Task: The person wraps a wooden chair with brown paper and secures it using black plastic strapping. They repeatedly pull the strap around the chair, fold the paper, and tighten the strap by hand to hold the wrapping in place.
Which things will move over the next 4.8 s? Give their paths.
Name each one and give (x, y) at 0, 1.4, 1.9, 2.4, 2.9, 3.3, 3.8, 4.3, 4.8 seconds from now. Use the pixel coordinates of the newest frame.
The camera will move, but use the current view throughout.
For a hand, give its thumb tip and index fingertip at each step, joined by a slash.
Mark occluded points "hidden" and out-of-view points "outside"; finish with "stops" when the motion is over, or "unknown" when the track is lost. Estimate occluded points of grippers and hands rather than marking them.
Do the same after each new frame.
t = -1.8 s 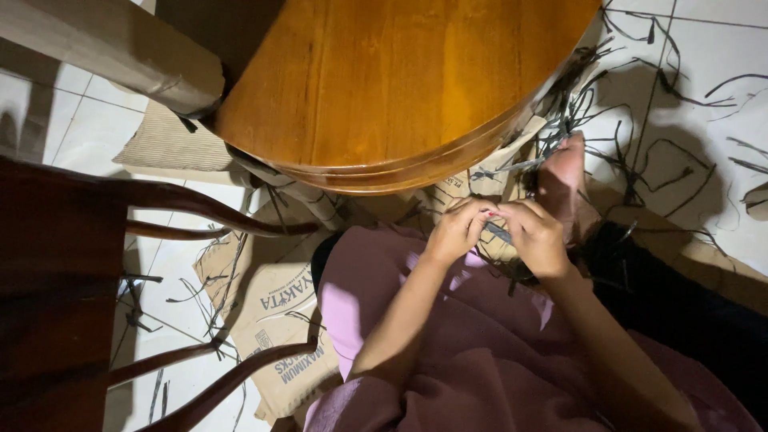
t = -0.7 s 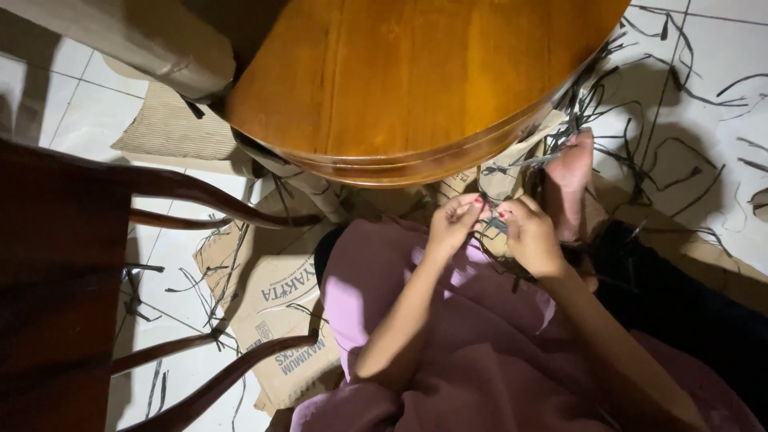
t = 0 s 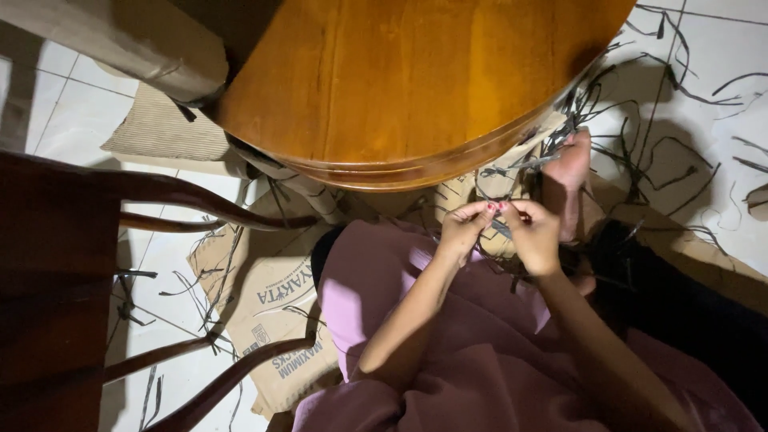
left hand: (495, 204)/(493, 201) (503, 204)/(500, 195) (500, 206)/(497, 200) (499, 214)/(495, 209) (493, 214)/(490, 208) (487, 209)/(486, 207) (462, 196)/(465, 201) (465, 194)/(478, 197) (478, 195)/(481, 204)
right hand: (501, 204)/(504, 204) (488, 226)/(509, 206) (500, 208)/(500, 204) (496, 202)/(502, 208) (500, 195)/(502, 216) (498, 207)/(504, 211) (523, 188)/(523, 193) (521, 183)/(520, 189) (515, 203)/(517, 206)

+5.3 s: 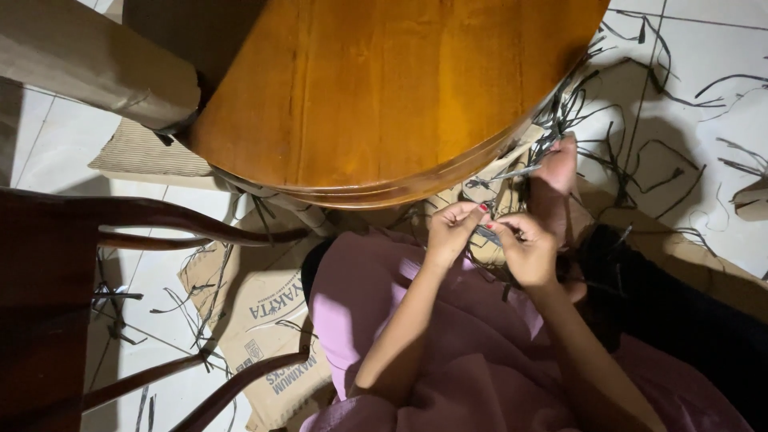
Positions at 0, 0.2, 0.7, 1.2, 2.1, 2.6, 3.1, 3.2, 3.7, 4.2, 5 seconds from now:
right hand: (489, 224)/(492, 222) (484, 232)/(483, 233) (493, 223)/(494, 209) (496, 216)/(493, 214) (492, 214)/(492, 204) (485, 211)/(484, 208) (486, 210)/(489, 208) (486, 211)/(488, 208) (494, 217)/(484, 216) (493, 213)/(494, 204) (493, 211)/(491, 203)

